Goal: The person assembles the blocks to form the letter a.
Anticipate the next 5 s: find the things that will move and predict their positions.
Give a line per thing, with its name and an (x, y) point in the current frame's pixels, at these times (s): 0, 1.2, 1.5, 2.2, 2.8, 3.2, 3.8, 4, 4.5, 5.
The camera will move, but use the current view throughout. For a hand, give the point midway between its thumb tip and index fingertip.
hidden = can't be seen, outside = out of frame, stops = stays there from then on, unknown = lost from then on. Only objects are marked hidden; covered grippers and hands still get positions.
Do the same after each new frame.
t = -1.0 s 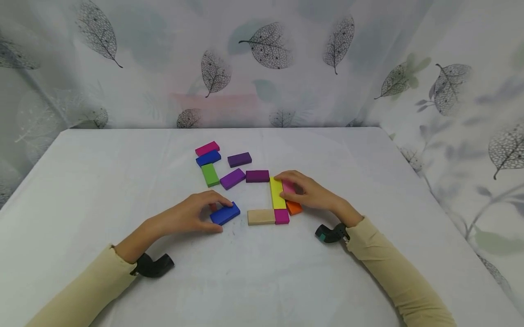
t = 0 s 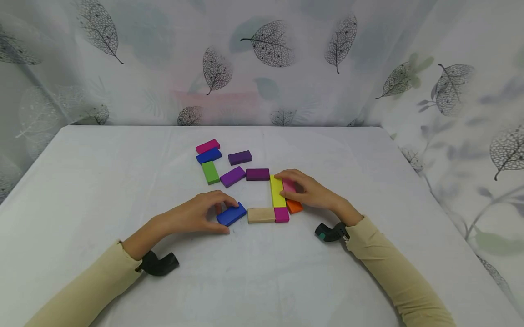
green block: (210, 173) (210, 173) (210, 173) (210, 173) (210, 173) (212, 172) (210, 175) (210, 178) (209, 184) (207, 187)
left hand: (235, 219) (236, 220) (236, 215) (225, 197) (214, 182) (215, 178) (214, 180) (214, 183) (211, 189) (210, 189)

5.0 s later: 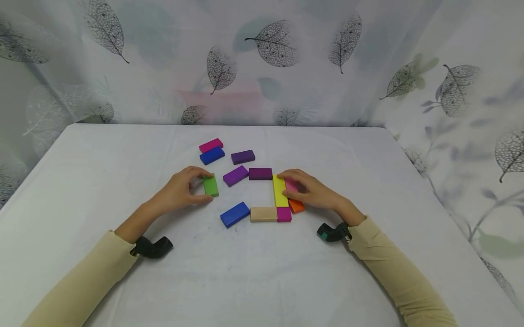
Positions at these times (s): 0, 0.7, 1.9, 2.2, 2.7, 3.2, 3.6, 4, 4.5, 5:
green block: (210, 185) (210, 192) (217, 211) (213, 217) (210, 231) (212, 241) (215, 244) (218, 245) (221, 245) (222, 244)
left hand: (213, 188) (213, 196) (220, 217) (216, 223) (214, 237) (214, 248) (217, 251) (220, 252) (223, 252) (225, 251)

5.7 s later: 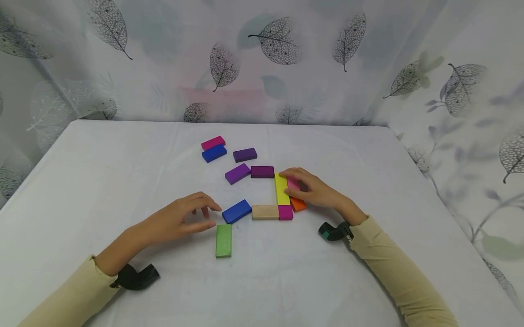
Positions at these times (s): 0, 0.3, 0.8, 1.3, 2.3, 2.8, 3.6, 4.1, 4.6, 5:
blue block: (214, 153) (214, 153) (214, 153) (214, 153) (215, 155) (215, 156) (213, 159) (211, 163) (212, 169) (213, 173)
left hand: (219, 221) (216, 208) (219, 192) (221, 173) (219, 162) (216, 162) (214, 161) (212, 166) (214, 171) (217, 175)

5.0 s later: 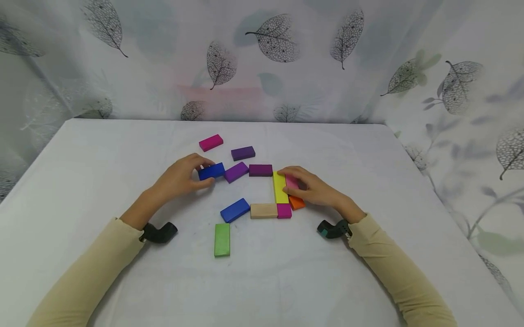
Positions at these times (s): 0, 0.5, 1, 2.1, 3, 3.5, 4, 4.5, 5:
blue block: (211, 172) (220, 179) (230, 190) (248, 225) (252, 247) (251, 253) (247, 261) (244, 266) (242, 268)
left hand: (215, 174) (223, 181) (233, 193) (252, 227) (255, 250) (255, 257) (251, 265) (249, 270) (248, 272)

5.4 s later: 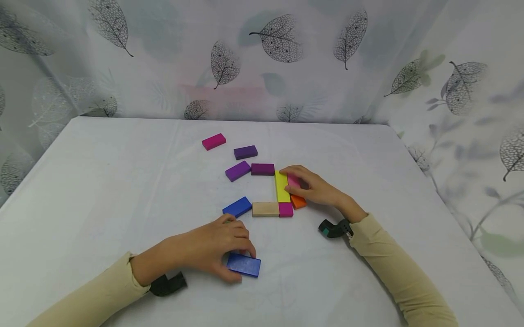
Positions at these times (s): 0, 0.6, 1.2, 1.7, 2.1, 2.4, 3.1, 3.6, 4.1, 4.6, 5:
bright purple block: (238, 171) (238, 171) (238, 171) (238, 171) (238, 171) (238, 169) (234, 176) (232, 178) (230, 182) stops
left hand: (250, 269) (250, 250) (245, 214) (247, 190) (243, 176) (243, 172) (239, 178) (237, 180) (235, 183) stops

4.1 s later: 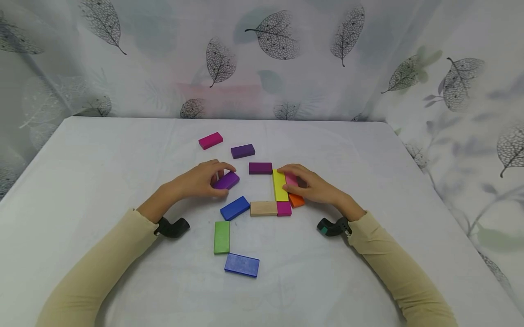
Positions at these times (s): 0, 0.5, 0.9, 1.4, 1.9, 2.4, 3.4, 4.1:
bright purple block: (227, 182) (226, 184) (227, 185) (226, 186) (227, 184) (235, 181) (263, 219) (266, 234)
left hand: (233, 183) (232, 185) (232, 187) (232, 188) (232, 185) (242, 181) (271, 220) (270, 239)

